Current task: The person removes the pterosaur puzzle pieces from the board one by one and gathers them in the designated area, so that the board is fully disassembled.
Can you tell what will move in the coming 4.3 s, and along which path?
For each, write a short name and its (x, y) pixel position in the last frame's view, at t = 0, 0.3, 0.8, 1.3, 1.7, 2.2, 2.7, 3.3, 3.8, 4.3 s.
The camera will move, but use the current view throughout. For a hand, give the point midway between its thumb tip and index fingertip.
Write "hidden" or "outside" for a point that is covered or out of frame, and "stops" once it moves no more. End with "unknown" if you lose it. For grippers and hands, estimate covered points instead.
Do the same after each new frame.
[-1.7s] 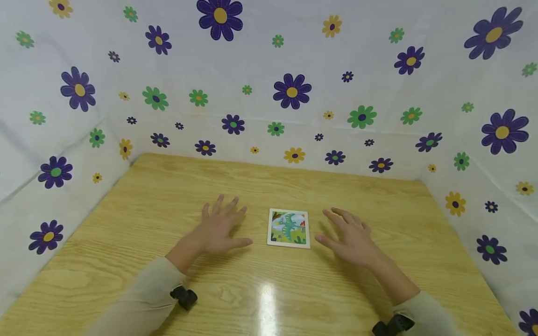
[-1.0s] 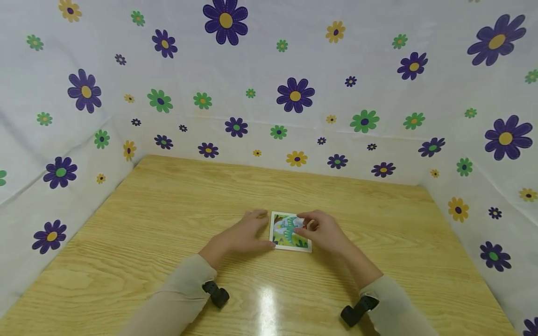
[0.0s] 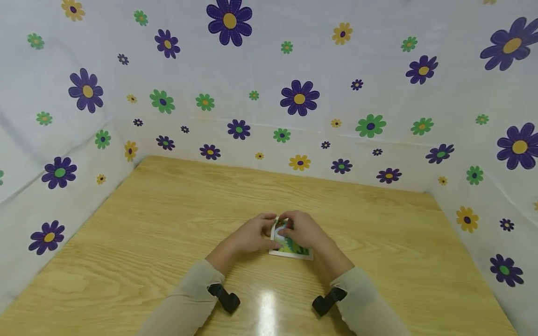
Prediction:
puzzle piece with brown branch: (282, 225) (280, 225) (281, 224) (282, 222) (285, 222) (283, 221) (301, 221) (322, 223) stops
right hand: (280, 224) (279, 225) (280, 224) (279, 221) (283, 219) (286, 216) (302, 215) (321, 219) stops

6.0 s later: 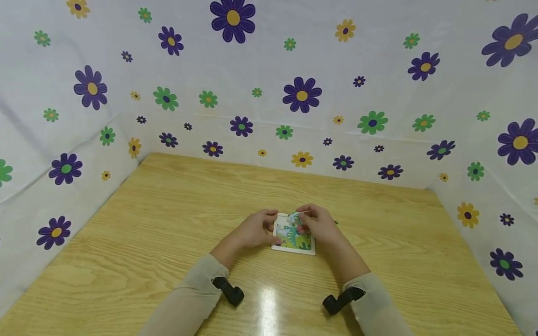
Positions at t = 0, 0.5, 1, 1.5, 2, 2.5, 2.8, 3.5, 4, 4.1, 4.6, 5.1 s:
puzzle piece with teal pterosaur head: (295, 218) (316, 218) (344, 222) stops
pale blue puzzle piece with red spot: (306, 223) (306, 223) (306, 223) (306, 223) (306, 223) (306, 223) (306, 223) (304, 223) (305, 224) (306, 223) (313, 225) (325, 221)
right hand: (299, 212) (319, 212) (343, 219) (344, 221) (342, 223) (334, 216) (323, 214) (299, 225) (300, 224) (301, 221) (314, 218) (329, 216)

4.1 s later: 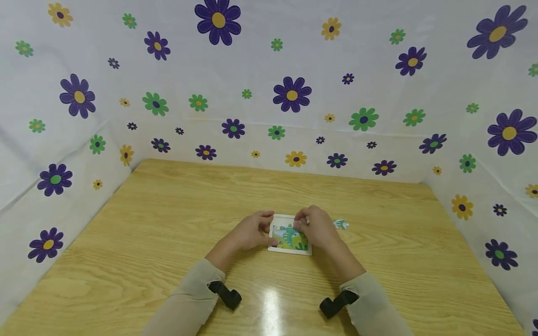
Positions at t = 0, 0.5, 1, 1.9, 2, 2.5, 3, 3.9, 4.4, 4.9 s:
pale blue puzzle piece with red spot: (301, 223) (308, 225) (320, 220) (350, 219) (354, 218) (359, 222) (358, 223) hidden hidden (359, 225)
right hand: (296, 221) (309, 218) (324, 214) (351, 214) (354, 215) (358, 222) (358, 224) (340, 212) (314, 214) (294, 220)

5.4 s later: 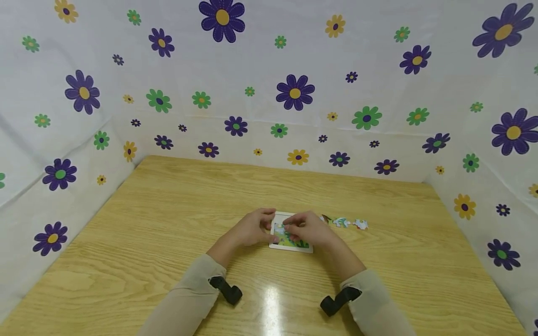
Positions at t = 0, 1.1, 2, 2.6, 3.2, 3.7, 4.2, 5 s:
pale blue and white puzzle piece: (280, 230) (280, 229) (281, 225) (290, 228) (315, 226) (319, 232) (318, 232) hidden
right hand: (285, 224) (284, 226) (287, 219) (296, 223) (319, 224) (320, 228) (319, 229) (297, 220)

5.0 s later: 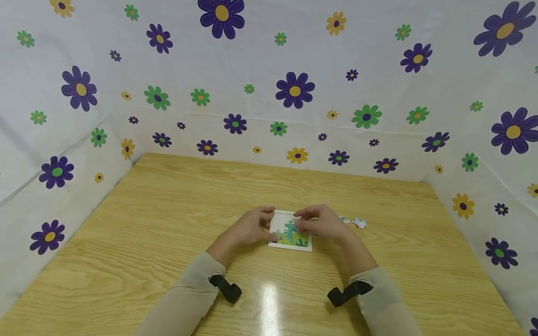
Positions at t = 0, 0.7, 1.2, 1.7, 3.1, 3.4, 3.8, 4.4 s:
puzzle piece with teal pterosaur body: (290, 230) (290, 229) (291, 227) (291, 227) (318, 227) (328, 228) (334, 230) (337, 232)
right hand: (296, 219) (289, 228) (291, 226) (289, 225) (324, 219) (333, 223) (338, 224) (337, 227)

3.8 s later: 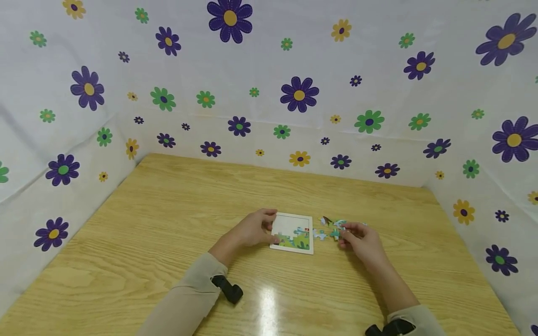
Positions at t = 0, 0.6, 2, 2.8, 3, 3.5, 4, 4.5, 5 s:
blue-green puzzle piece with red edge: (302, 232) (302, 232) (302, 232) (303, 231) (302, 231) (302, 232) (302, 232) (301, 232) (317, 231)
right hand: (340, 227) (339, 231) (310, 227) (308, 229) (309, 227) (308, 228) (308, 228) (305, 228) (322, 226)

